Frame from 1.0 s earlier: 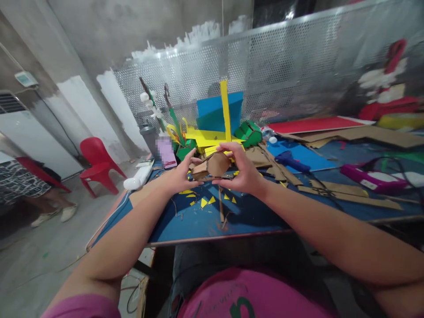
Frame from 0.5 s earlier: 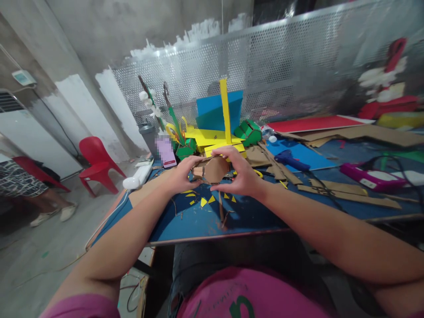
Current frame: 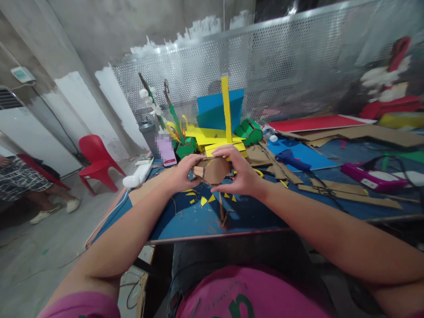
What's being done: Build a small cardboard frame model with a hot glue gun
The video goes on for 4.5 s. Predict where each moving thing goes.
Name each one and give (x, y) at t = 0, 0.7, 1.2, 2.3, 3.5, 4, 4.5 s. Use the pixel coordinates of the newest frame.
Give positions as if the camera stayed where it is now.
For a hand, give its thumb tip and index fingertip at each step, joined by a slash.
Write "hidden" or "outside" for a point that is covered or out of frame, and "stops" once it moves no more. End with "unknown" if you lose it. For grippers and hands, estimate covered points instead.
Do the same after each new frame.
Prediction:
brown cardboard frame model: (211, 170) (213, 166) (211, 165) (200, 147) (222, 136) (215, 132) (220, 130)
left hand: (202, 180)/(207, 159) (200, 177)/(202, 153) (204, 181)/(205, 156) (202, 182)/(204, 148) (212, 170)/(216, 166) (197, 158)/(206, 160) (196, 158)/(204, 161)
right hand: (210, 194)/(213, 158) (214, 186)/(219, 154) (220, 188)/(226, 140) (214, 182)/(214, 156) (212, 171)/(220, 156) (261, 155)/(272, 157) (290, 166)/(302, 164)

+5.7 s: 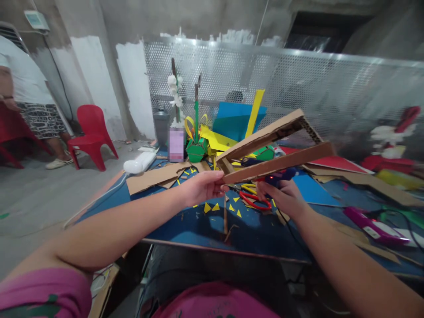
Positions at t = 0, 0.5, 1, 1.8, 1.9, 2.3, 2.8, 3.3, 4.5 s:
brown cardboard frame model: (272, 148) (272, 149) (251, 136) (245, 131) (248, 132) (245, 131) (267, 139) (276, 139) (279, 137)
blue hot glue gun: (275, 172) (278, 174) (283, 181) (262, 171) (263, 172) (264, 178) (258, 174) (262, 177) (262, 179)
left hand: (223, 173)/(225, 178) (222, 171)/(224, 176) (220, 163)/(222, 168) (226, 169)/(224, 168) (225, 167)/(222, 169) (227, 168)/(220, 169) (236, 178)/(222, 163) stops
right hand: (258, 180)/(263, 192) (260, 180)/(257, 184) (264, 189)/(258, 187) (247, 178)/(244, 183) (248, 178)/(244, 182) (248, 188)/(245, 187) (244, 178)/(244, 196) (247, 181)/(245, 200) (243, 185)/(239, 192)

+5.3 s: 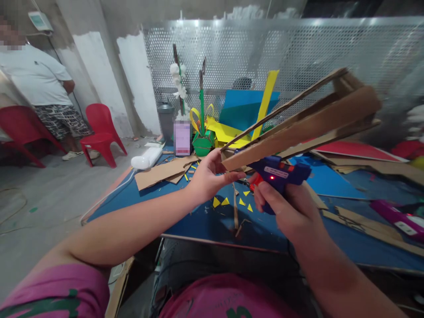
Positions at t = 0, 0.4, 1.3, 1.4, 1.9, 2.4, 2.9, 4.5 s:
brown cardboard frame model: (301, 124) (304, 123) (304, 122) (303, 122) (305, 123) (306, 123) (309, 125) (294, 133)
blue hot glue gun: (280, 173) (281, 173) (281, 173) (280, 172) (282, 172) (282, 172) (283, 174) (359, 200)
right hand: (257, 181)/(250, 187) (261, 179)/(251, 184) (260, 177)/(254, 190) (259, 178)/(252, 188) (260, 178)/(253, 186) (263, 179)/(252, 186) (259, 181)/(256, 191) (325, 204)/(313, 198)

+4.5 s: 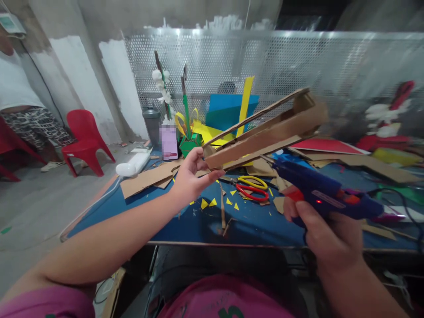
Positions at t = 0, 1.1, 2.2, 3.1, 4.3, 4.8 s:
brown cardboard frame model: (265, 135) (272, 148) (256, 156) (253, 149) (255, 167) (262, 170)
blue hot glue gun: (321, 192) (297, 190) (300, 181) (374, 182) (349, 156) (314, 184)
left hand: (225, 174)/(212, 156) (229, 181)/(213, 161) (225, 181)/(210, 163) (223, 173)/(214, 163) (236, 187)/(233, 183) (249, 199)/(238, 185)
right hand: (295, 197)/(286, 193) (276, 197)/(282, 217) (286, 186)/(292, 188) (338, 180)/(330, 182) (330, 159)/(315, 164) (294, 189)/(298, 188)

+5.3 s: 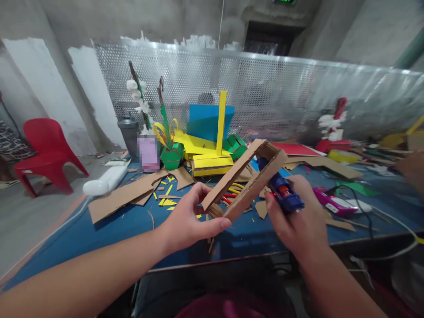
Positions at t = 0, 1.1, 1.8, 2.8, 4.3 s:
blue hot glue gun: (280, 187) (289, 188) (295, 194) (295, 193) (292, 192)
right hand: (266, 192)/(274, 195) (269, 192)/(270, 187) (271, 195)/(276, 192) (272, 195)/(278, 192) (271, 197)/(282, 196)

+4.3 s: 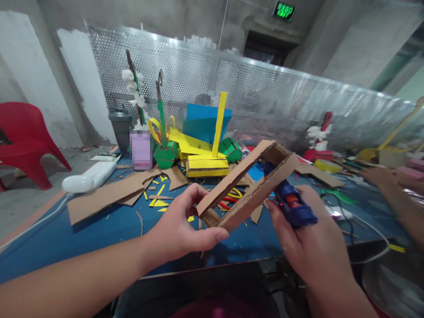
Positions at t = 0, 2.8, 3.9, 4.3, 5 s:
brown cardboard frame model: (248, 187) (233, 199) (237, 197) stops
blue hot glue gun: (289, 199) hidden (281, 195) (287, 196) (285, 193)
left hand: (230, 236)/(208, 207) (240, 253)/(227, 206) (242, 256)/(230, 204) (242, 258)/(231, 205) (244, 260)/(229, 204)

